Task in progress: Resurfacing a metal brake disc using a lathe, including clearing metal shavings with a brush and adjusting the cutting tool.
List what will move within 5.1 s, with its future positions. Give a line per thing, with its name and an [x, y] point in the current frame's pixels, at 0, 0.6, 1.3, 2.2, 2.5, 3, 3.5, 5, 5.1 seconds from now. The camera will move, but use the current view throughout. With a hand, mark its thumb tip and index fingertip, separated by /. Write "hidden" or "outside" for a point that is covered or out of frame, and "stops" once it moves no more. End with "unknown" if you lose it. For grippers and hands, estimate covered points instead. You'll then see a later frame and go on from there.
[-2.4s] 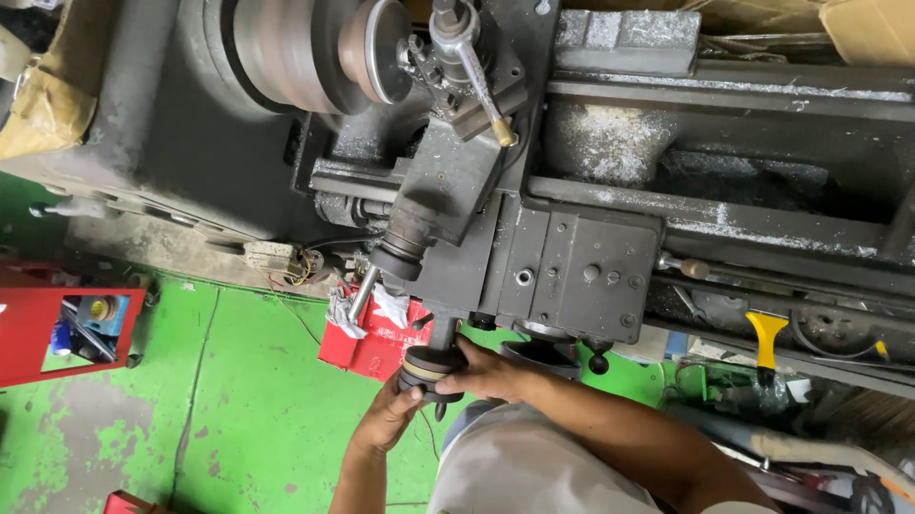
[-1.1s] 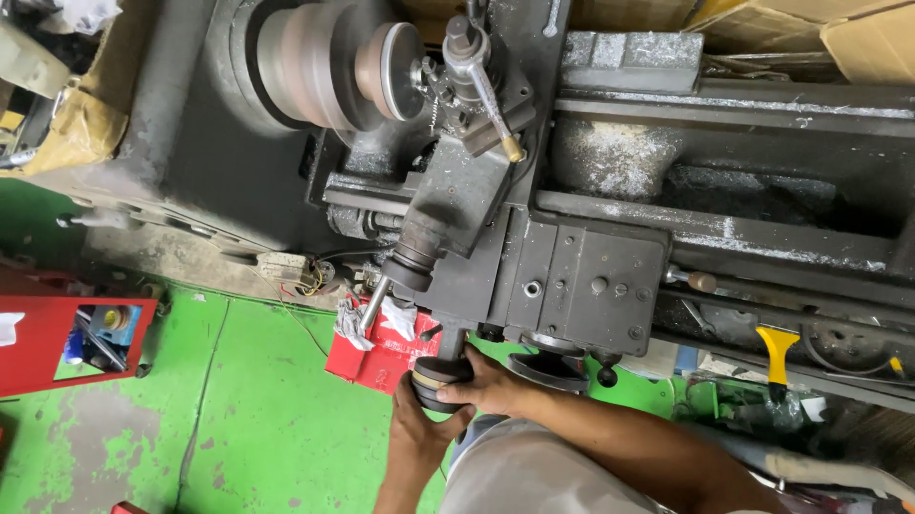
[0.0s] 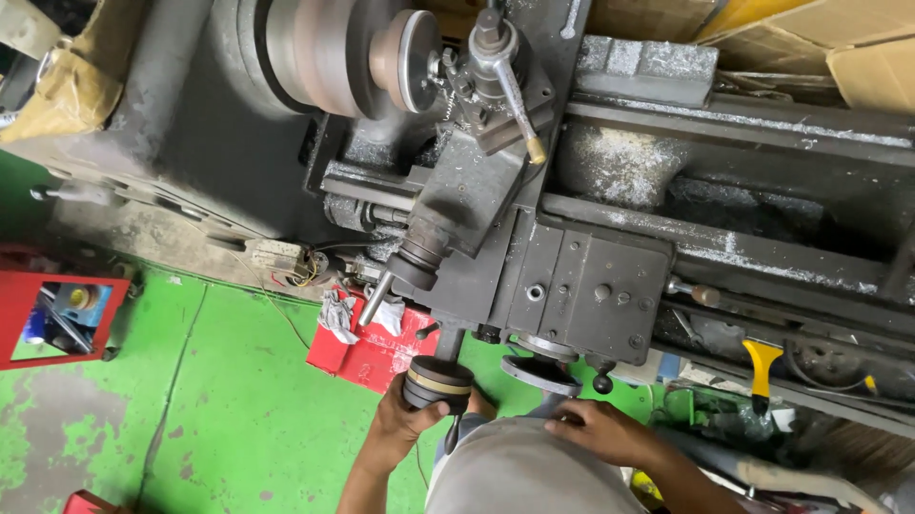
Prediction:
left hand: [449, 404]/[432, 376] [431, 400]/[434, 370] [461, 419]/[465, 448] [412, 401]/[410, 402] [419, 415]/[425, 419] [404, 387]/[437, 375] [450, 400]/[409, 370] [443, 398]/[418, 374] [441, 398]/[419, 373]
right hand: [547, 426]/[553, 430] [561, 400]/[583, 430] [584, 407]/[574, 406] [557, 359]/[557, 371] [559, 358]/[566, 372] [560, 356]/[568, 370] [565, 359]/[575, 373] [550, 361]/[534, 364] [558, 360]/[561, 366]

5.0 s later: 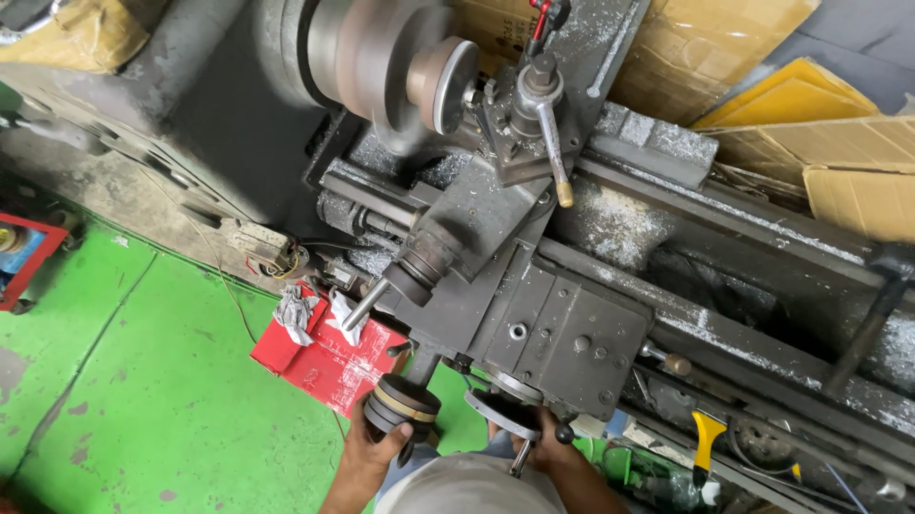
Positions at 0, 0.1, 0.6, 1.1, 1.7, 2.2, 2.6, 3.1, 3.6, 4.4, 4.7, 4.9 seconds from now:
left hand: [409, 424]/[384, 394] [407, 424]/[385, 393] [407, 423]/[381, 393] [409, 422]/[382, 393] [430, 437]/[368, 393] [439, 434]/[367, 396] [401, 427]/[397, 397] [435, 445]/[366, 390] [429, 439]/[385, 401] [428, 458]/[384, 407] [433, 440]/[374, 397] [423, 441]/[388, 402]
right hand: [513, 401]/[497, 401] [521, 401]/[522, 408] [523, 400]/[511, 414] [532, 404]/[531, 416] [524, 407]/[517, 419] [532, 409]/[532, 422] [538, 403]/[523, 419] [552, 463]/[549, 471] [486, 454]/[471, 446] [405, 419]/[408, 381] [399, 420]/[414, 382] [420, 427]/[407, 384]

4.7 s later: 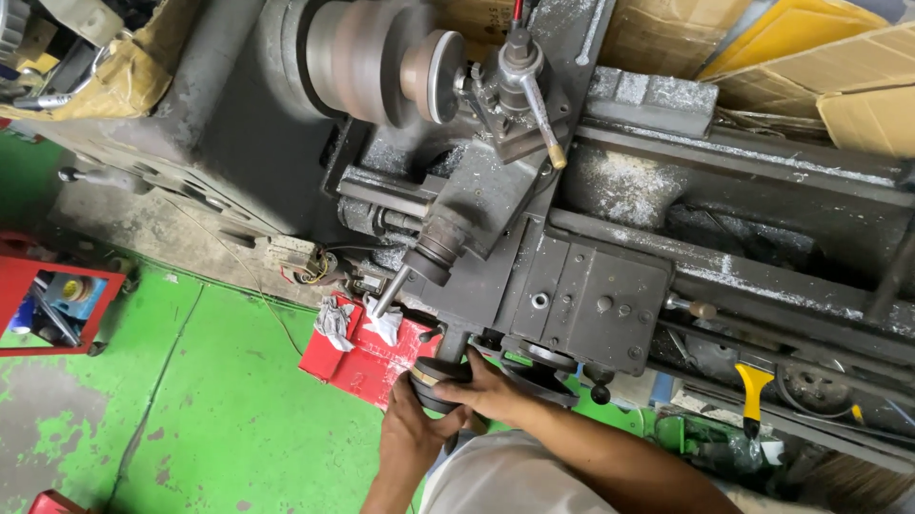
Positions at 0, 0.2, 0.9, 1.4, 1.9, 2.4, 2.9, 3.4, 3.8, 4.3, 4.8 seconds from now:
right hand: [434, 391]/[445, 358] [454, 394]/[438, 360] [451, 395]/[438, 361] [436, 389]/[443, 357] [446, 392]/[438, 367] [451, 392]/[437, 360] [438, 389]/[441, 360] [445, 391]/[437, 357] [441, 390]/[443, 358] [438, 389]/[442, 355] [446, 390]/[439, 359]

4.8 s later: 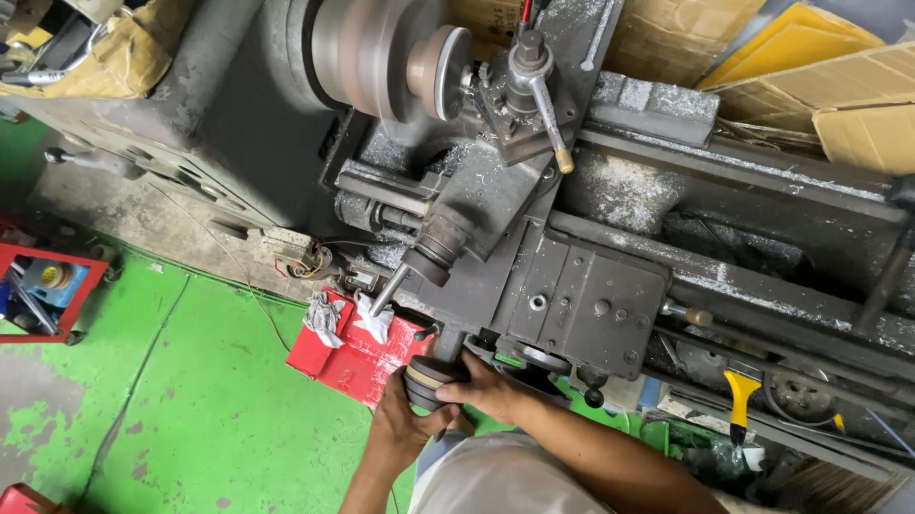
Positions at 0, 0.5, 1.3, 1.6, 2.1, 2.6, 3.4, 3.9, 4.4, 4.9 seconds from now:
left hand: [453, 410]/[413, 371] [456, 412]/[414, 372] [455, 411]/[411, 369] [454, 410]/[412, 369] [452, 408]/[420, 370] [450, 405]/[425, 373] [440, 403]/[426, 374] [435, 401]/[431, 370] [433, 401]/[430, 373] [427, 400]/[427, 371]
right hand: [441, 390]/[434, 358] [439, 393]/[432, 357] [437, 392]/[437, 352] [455, 401]/[456, 354] [521, 417]/[500, 401] [555, 422]/[546, 449] [545, 419]/[548, 425] stops

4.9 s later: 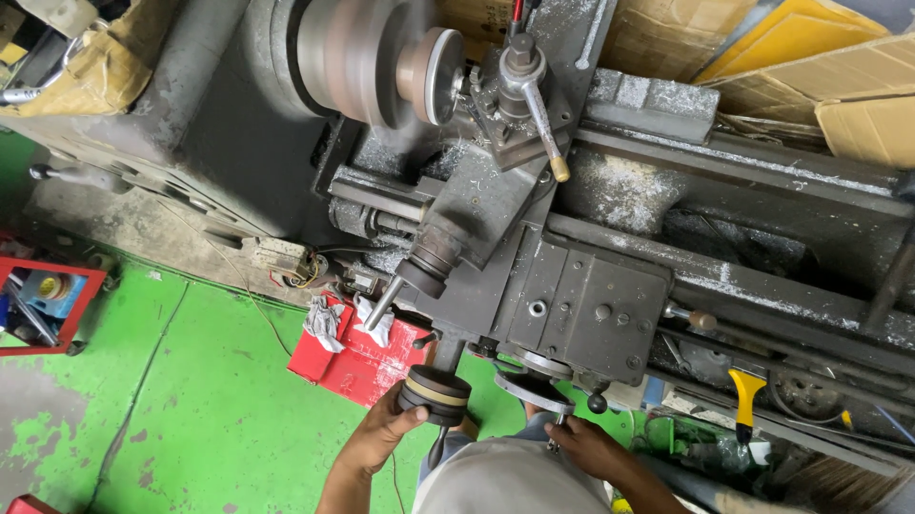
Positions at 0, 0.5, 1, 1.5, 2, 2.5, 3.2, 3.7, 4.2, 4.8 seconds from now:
black cross-slide handwheel with brass ring: [435, 394] [436, 395] [436, 396] [452, 406] stops
silver carriage handwheel: [536, 393] [536, 394] [536, 394] [536, 394] [544, 411] [553, 402] stops
square tool post with cutting tools: [516, 116] [516, 116] [516, 116] [516, 116] [516, 116] [516, 116] [516, 116] [516, 116] [540, 117] [539, 114]
left hand: [426, 411]/[425, 379] [423, 410]/[425, 377] [397, 401]/[426, 381] [358, 404]/[398, 402] [365, 403]/[401, 412] [387, 410]/[416, 411] [421, 461]/[439, 450] [413, 478]/[431, 466] [416, 476]/[434, 465] [410, 464]/[429, 452]
right hand: [547, 425]/[548, 427] [548, 424]/[545, 430] [545, 418]/[553, 445] [532, 401]/[523, 398] [542, 445]/[541, 428] [627, 453]/[643, 457] [518, 245]/[564, 273] [581, 195]/[584, 87] [516, 161]/[557, 69] [507, 151]/[581, 79]

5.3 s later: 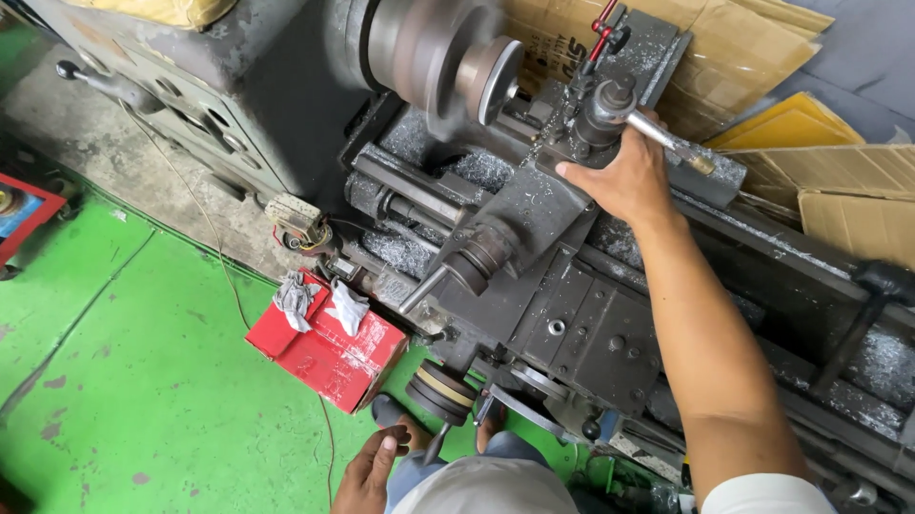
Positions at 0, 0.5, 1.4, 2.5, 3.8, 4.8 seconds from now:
metal locking lever with brass tip: [669, 143] [672, 143] [623, 174] stops
left hand: [390, 438]/[408, 433] [401, 434]/[417, 433] [435, 445]/[443, 451] [421, 418]/[415, 417] [405, 406]/[423, 421] [433, 433]/[431, 443]
right hand: [558, 169]/[628, 106] [696, 183]/[710, 123] [850, 200]/[826, 202] [526, 449]/[526, 432] [486, 406]/[481, 416] [524, 428]/[513, 436]

